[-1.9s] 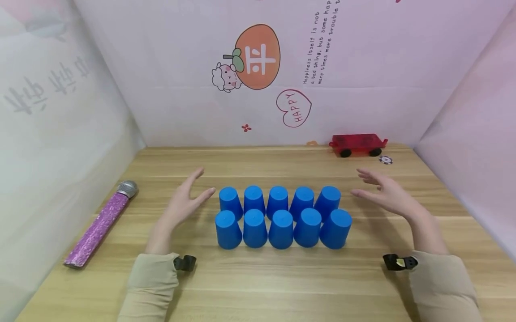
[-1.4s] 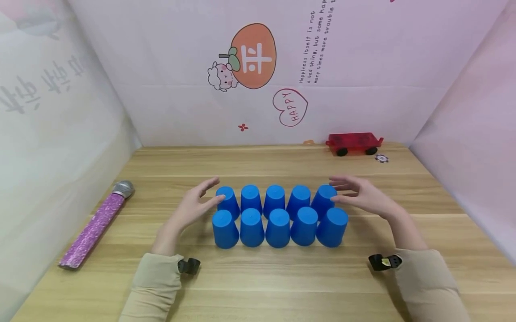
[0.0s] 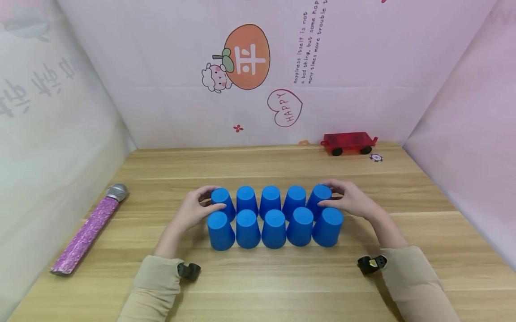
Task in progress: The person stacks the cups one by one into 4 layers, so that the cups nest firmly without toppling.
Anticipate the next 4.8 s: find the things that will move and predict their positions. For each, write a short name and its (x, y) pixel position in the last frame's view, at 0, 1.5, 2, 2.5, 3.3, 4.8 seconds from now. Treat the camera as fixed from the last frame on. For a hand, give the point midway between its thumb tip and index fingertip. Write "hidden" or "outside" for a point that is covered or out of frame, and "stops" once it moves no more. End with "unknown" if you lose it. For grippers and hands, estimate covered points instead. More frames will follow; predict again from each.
blue plastic cup: (319, 199) (295, 176) (283, 179) stops
blue plastic cup: (223, 202) (224, 202) (223, 202) (223, 202) (219, 199) (242, 178)
left hand: (228, 196) (228, 197) (228, 197) (228, 197) (224, 191) (250, 171)
right hand: (323, 196) (299, 173) (287, 175) (284, 175) (317, 169) (308, 190)

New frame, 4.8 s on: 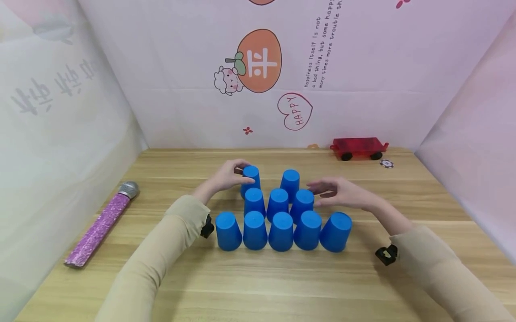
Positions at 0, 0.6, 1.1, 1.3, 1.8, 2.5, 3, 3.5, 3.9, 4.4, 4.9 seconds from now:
blue plastic cup: (251, 180) (262, 182) (267, 182) stops
blue plastic cup: (302, 203) (302, 203) (303, 203) (303, 203) (303, 203) (326, 192) (317, 189) (312, 189) stops
left hand: (259, 173) (268, 176) (274, 177) (274, 176) (264, 173) (242, 179) (249, 193) (255, 195) (258, 198) (259, 199) (251, 196)
right hand: (317, 194) (307, 199) (307, 199) (307, 200) (307, 200) (333, 182) (323, 179) (317, 180) (316, 180) (317, 179) (325, 176)

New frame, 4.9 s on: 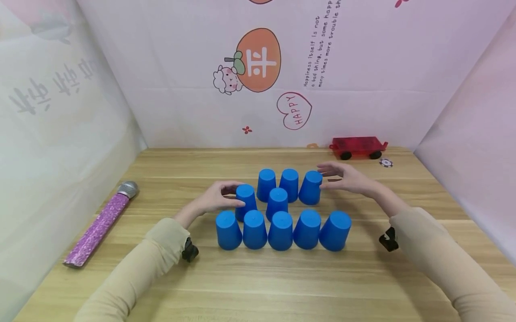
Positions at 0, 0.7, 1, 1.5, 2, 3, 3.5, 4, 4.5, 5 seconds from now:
blue plastic cup: (246, 200) (238, 193) (239, 190) (240, 187) (245, 186) stops
blue plastic cup: (335, 231) (335, 231) (335, 231) (335, 231) (335, 231) (337, 231) (342, 228) (351, 197) (333, 162) (312, 159)
left hand: (251, 195) (242, 183) (244, 181) (245, 179) (249, 179) (247, 181) (231, 182) (211, 188) (205, 196) (219, 204)
right hand: (325, 176) (356, 184) (360, 200) (349, 221) (344, 224) (342, 224) (350, 219) (361, 187) (342, 150) (319, 148)

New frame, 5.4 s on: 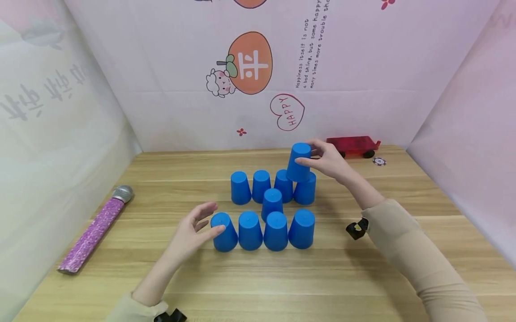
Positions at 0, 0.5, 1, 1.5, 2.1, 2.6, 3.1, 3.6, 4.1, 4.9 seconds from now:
blue plastic cup: (224, 232) (224, 232) (224, 232) (219, 228) (206, 193) (214, 171) (230, 160) (244, 160) (248, 163) (248, 163)
left hand: (225, 215) (230, 221) (230, 223) (224, 216) (210, 183) (219, 159) (235, 149) (249, 149) (253, 153) (243, 159)
right hand: (305, 152) (302, 154) (303, 153) (310, 152) (333, 168) (324, 208) (309, 218) stops

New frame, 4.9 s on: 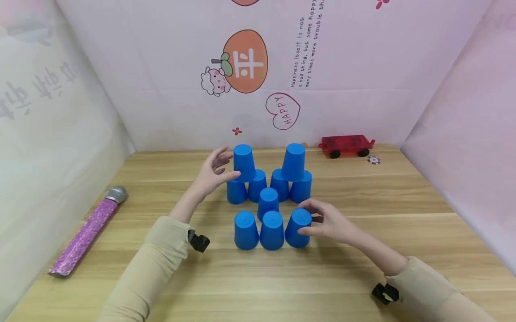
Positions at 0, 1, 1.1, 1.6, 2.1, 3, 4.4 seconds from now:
blue plastic cup: (298, 228) (320, 210) (323, 206) (332, 178) (320, 149) (274, 137) (267, 162)
left hand: (238, 158) (222, 188) (224, 192) (241, 211) (249, 217) (252, 221) unknown
right hand: (303, 219) (329, 198) (332, 193) (342, 166) (328, 137) (278, 123) (269, 152)

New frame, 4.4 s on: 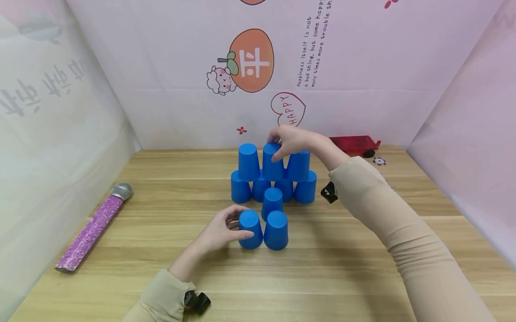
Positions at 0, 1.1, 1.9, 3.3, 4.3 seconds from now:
blue plastic cup: hidden (250, 230) (231, 201) (248, 132) (260, 132)
right hand: (274, 152) (286, 138) (324, 172) (285, 221) (279, 223)

